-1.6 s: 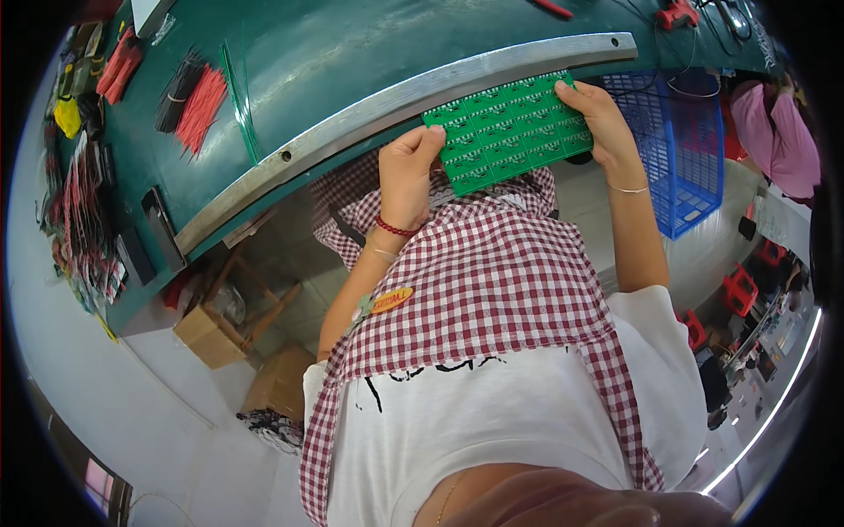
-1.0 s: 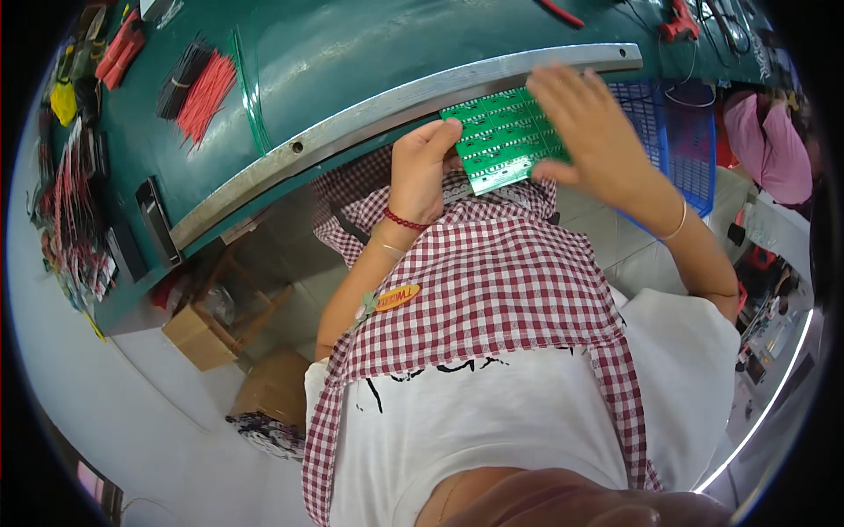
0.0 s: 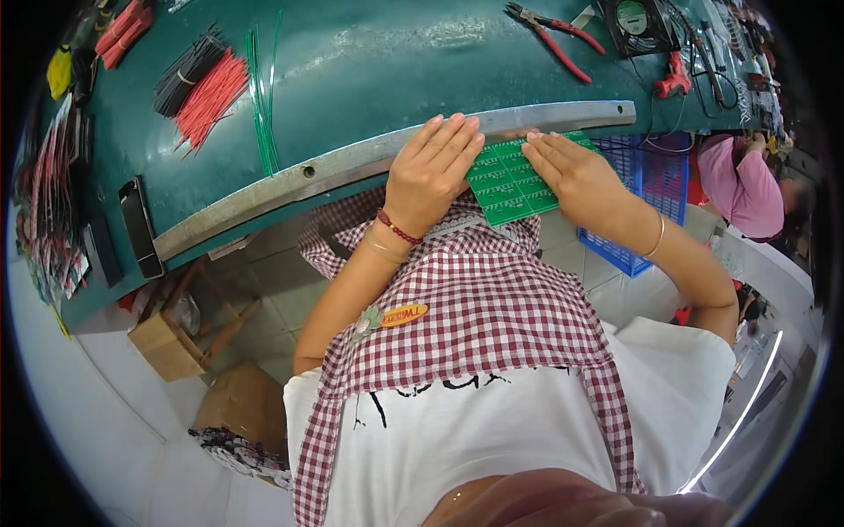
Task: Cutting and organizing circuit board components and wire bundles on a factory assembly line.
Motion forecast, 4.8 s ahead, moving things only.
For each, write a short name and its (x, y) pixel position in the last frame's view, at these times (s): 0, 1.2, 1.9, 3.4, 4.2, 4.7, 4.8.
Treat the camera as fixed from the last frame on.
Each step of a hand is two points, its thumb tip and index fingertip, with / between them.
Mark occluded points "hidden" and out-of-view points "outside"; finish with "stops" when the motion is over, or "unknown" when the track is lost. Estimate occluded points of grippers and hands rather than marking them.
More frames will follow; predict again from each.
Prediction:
green circuit board panel: (522, 177) (525, 124) (522, 182) (534, 173) (532, 173) (513, 131) (529, 118)
left hand: (464, 166)/(479, 135) (485, 127)/(479, 132) (438, 145)/(449, 119) (500, 170)/(511, 148) (501, 168)/(512, 147) (494, 146)/(499, 110) (502, 148)/(495, 91)
right hand: (554, 178)/(535, 146) (544, 114)/(510, 88) (539, 187)/(528, 157) (551, 177)/(528, 145) (552, 172)/(531, 145) (547, 139)/(527, 116) (554, 133)/(549, 115)

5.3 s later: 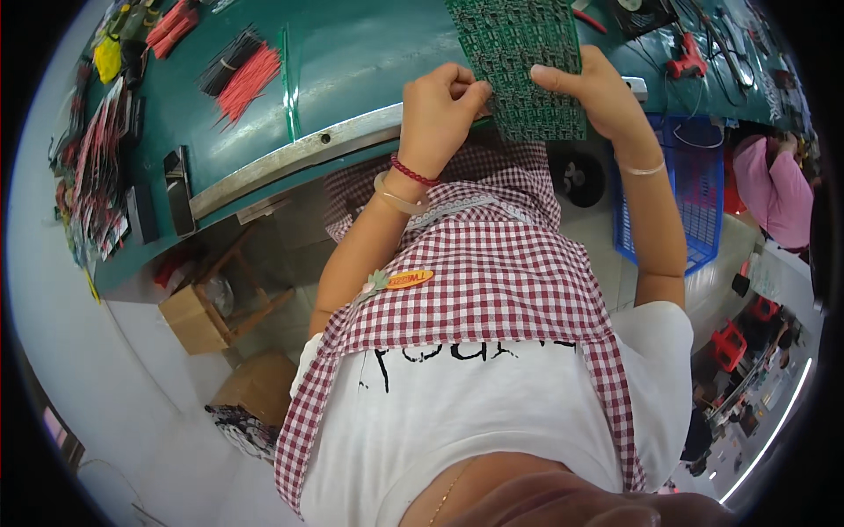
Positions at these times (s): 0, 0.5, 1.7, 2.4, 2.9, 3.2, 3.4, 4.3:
green circuit board panel: (521, 63) (641, 108) (548, 157) (539, 161) (553, 171) (579, 156) (567, 132) (560, 145)
left hand: (485, 85)/(480, 85) (366, 70)/(356, 64) (519, 106)/(528, 103) (527, 97)/(533, 95) (525, 116)/(522, 106) (299, 55)/(293, 56) (438, 70)/(433, 64) (526, 159)/(543, 148)
right hand: (536, 74)/(524, 59) (652, 114)/(643, 95) (577, 170)/(564, 153) (567, 170)/(550, 156) (579, 179)/(570, 160) (587, 170)/(598, 135) (581, 143)/(585, 100) (617, 149)/(610, 143)

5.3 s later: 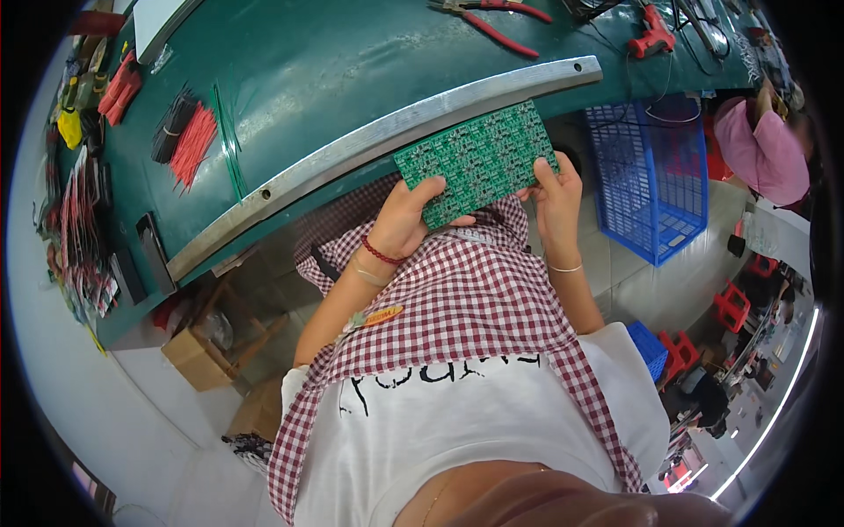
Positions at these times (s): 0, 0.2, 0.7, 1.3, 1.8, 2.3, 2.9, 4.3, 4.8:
right hand: (541, 157)/(533, 154) (541, 160)/(533, 155) (540, 160)/(532, 155) (539, 159)/(532, 156) (539, 160)/(531, 158) (538, 161)/(531, 158) (540, 157)/(531, 152) (501, 157)/(479, 126) (504, 154)/(481, 125)

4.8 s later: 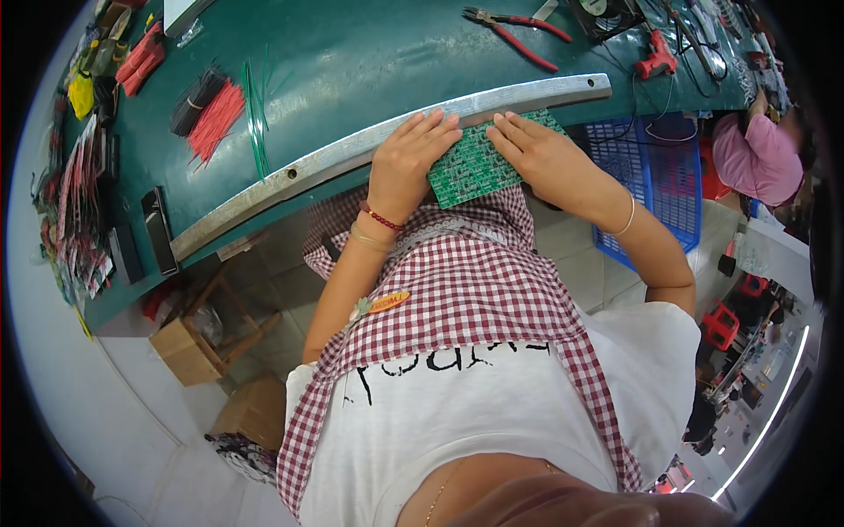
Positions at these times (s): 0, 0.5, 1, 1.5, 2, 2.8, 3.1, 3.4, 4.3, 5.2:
green circuit board panel: (488, 159) (489, 160) (486, 157) (499, 186) (420, 175) (362, 118) (373, 119) (392, 129) (386, 140) (355, 143)
left hand: (434, 148)/(458, 130) (437, 146)/(461, 128) (436, 144)/(461, 126) (440, 168)/(464, 126) (410, 117)/(409, 115) (393, 111)/(389, 113) (401, 118)/(397, 120) (410, 139)/(403, 139) (380, 97)/(384, 98) (337, 85)/(353, 91)
right hand: (519, 155)/(500, 128) (533, 154)/(498, 123) (539, 146)/(500, 119) (529, 187)/(509, 155) (481, 129)/(456, 116) (443, 103)/(433, 94) (455, 107)/(444, 95) (470, 109)/(449, 97) (464, 120)/(448, 114) (433, 116)/(418, 112)

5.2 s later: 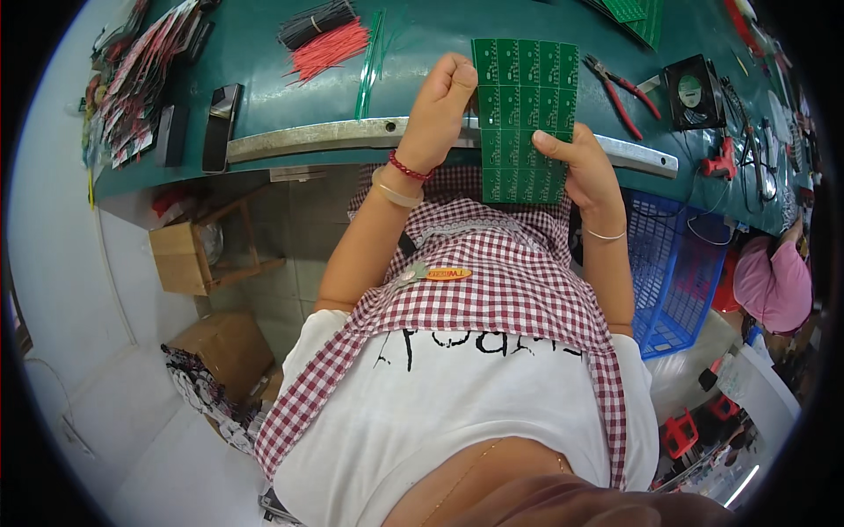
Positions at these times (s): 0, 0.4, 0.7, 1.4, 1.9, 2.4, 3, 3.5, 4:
green circuit board panel: (526, 119) (504, 91) (560, 66) (546, 51) (545, 59) (540, 59) (627, 43) stops
bunch of thin green board strips: (371, 66) (371, 66) (371, 66) (413, 14) (408, 18) (338, 53) (242, 194) hidden hidden
left hand: (470, 68)/(479, 80) (445, 27)/(456, 43) (403, 33)/(382, 28) (425, 34)/(400, 29) (403, 30)/(398, 28) (341, 29)/(344, 31) (199, 177)/(205, 179) (271, 139)/(273, 131) (221, 169)/(223, 158)
right hand: (537, 132)/(523, 123) (518, 99)/(503, 92) (576, 71)/(561, 59) (550, 62)/(573, 36) (549, 66)/(564, 40) (550, 69)/(562, 42) (383, 52)/(399, 40) (478, 1)/outside (483, 32)/(477, 32)

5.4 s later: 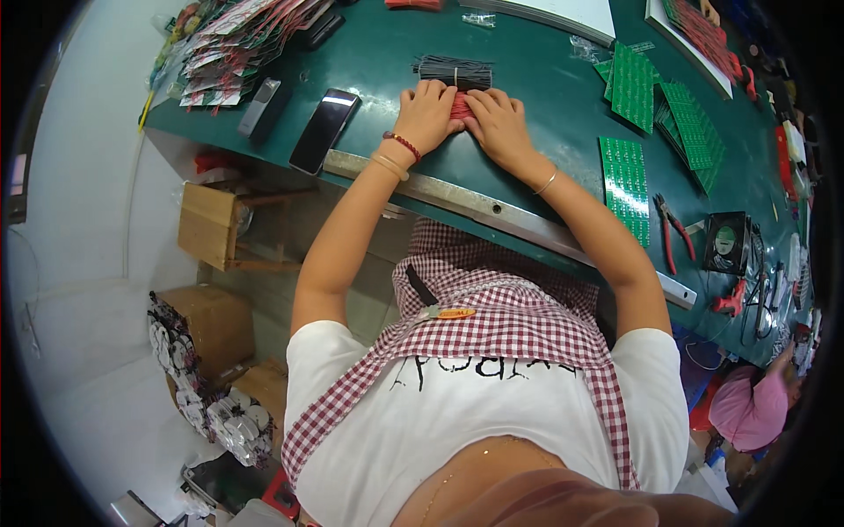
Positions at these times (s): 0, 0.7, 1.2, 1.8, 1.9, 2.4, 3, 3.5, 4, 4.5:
bundle of short red wires: (460, 107) (458, 111) (458, 121) (441, 126) (439, 124) (446, 107) (454, 138) (377, 152) (431, 128) (457, 159)
left hand: (458, 125)/(454, 93) (455, 125)/(452, 91) (452, 127)/(454, 105) (445, 135)/(449, 130) (441, 138)/(449, 131) (478, 130)/(474, 106) (475, 159)/(480, 143) (404, 141)/(408, 143) (464, 127)/(479, 130) (508, 203)/(518, 191)
right hand: (467, 121)/(468, 98) (474, 122)/(472, 96) (470, 130)/(466, 99) (464, 137)/(467, 131) (464, 137)/(467, 134) (464, 120)/(465, 83) (461, 137)/(463, 115) (464, 139)/(470, 136) (479, 147)/(488, 138) (512, 165)/(481, 198)

